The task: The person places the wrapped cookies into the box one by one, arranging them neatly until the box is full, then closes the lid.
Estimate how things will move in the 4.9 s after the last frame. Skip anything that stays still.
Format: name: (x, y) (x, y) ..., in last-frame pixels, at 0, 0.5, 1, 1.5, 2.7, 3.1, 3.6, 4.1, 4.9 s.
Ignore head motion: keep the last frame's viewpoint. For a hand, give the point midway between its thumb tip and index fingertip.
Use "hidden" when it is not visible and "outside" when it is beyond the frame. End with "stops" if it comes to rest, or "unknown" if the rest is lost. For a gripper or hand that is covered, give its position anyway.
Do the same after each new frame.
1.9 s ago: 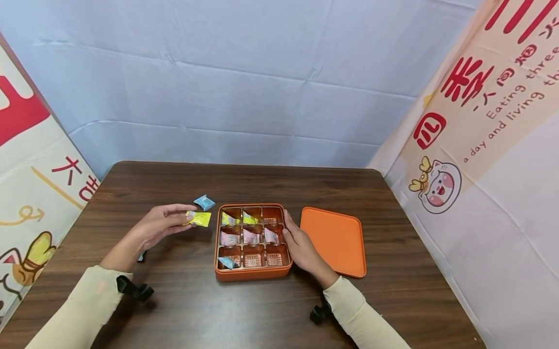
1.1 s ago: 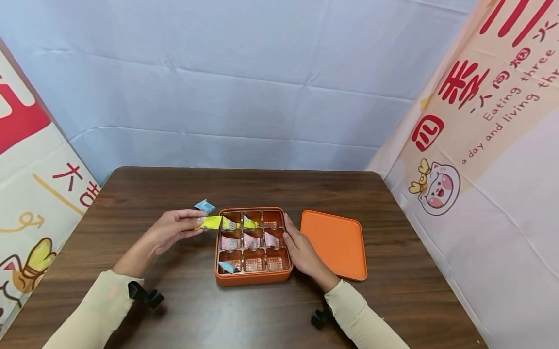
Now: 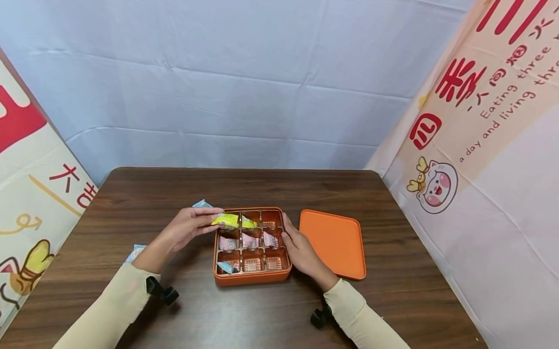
yellow wrapped cookie: (226, 220) (233, 217) (239, 214) (244, 213) (254, 213) (256, 210) (266, 221) (268, 223) (272, 222)
left hand: (225, 213) (233, 210) (238, 208) (242, 207) (258, 209) (260, 206) (269, 217) (272, 219) (265, 211)

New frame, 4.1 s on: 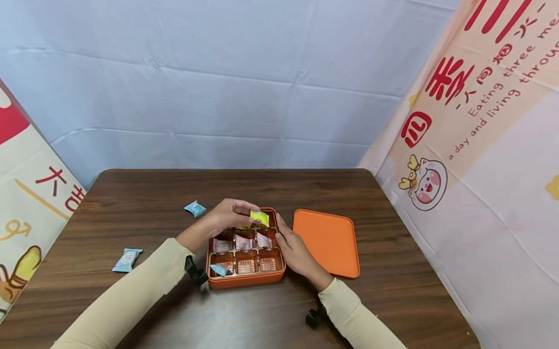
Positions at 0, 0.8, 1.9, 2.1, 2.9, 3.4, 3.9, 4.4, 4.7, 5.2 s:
left hand: (263, 214) (257, 207) (253, 213) (253, 216) (259, 210) (269, 217) (268, 218) (269, 218) (268, 217) (248, 209)

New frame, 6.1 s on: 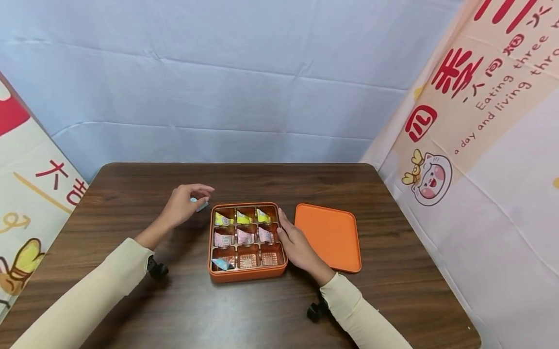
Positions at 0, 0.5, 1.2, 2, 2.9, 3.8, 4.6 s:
blue wrapped cookie: (199, 204) (199, 204) (199, 202) (194, 203) (195, 200) (195, 209) (201, 218)
left hand: (218, 194) (205, 193) (206, 197) (200, 198) (199, 197) (201, 204) (206, 212)

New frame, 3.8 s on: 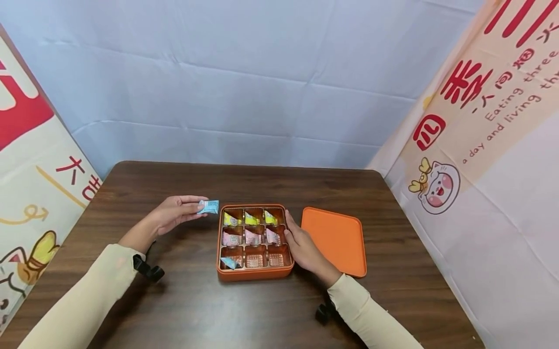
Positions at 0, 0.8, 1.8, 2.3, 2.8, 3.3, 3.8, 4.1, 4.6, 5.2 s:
blue wrapped cookie: (209, 207) (214, 215) (227, 225) (230, 230) (231, 235) (236, 239) (240, 243) (241, 245) (245, 249) (248, 249)
left hand: (211, 203) (215, 211) (225, 219) (230, 225) (234, 230) (238, 235) (243, 239) (244, 241) (249, 246) (251, 246)

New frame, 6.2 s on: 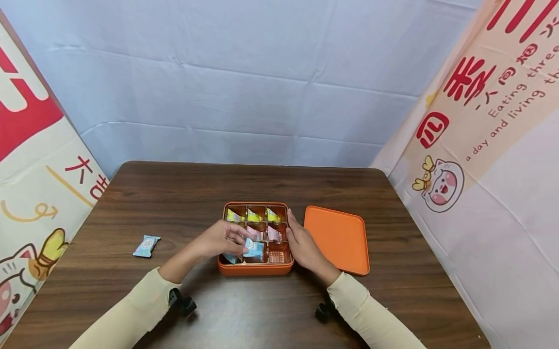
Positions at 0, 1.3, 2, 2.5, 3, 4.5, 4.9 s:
left hand: (256, 244) (231, 233) (217, 232) (206, 234) (194, 233) (166, 232) (160, 232)

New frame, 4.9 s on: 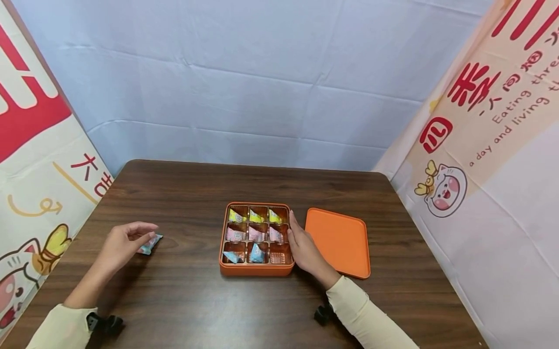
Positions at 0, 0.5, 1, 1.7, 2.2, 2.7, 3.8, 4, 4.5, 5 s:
blue wrapped cookie: (150, 244) (150, 244) (150, 244) (151, 244) (149, 241) (159, 234) (179, 240) (182, 241) (187, 243) (193, 242)
left hand: (163, 230) (157, 235) (156, 237) (157, 242) (157, 241) (169, 234) (185, 238) (186, 240) (189, 240) (194, 240)

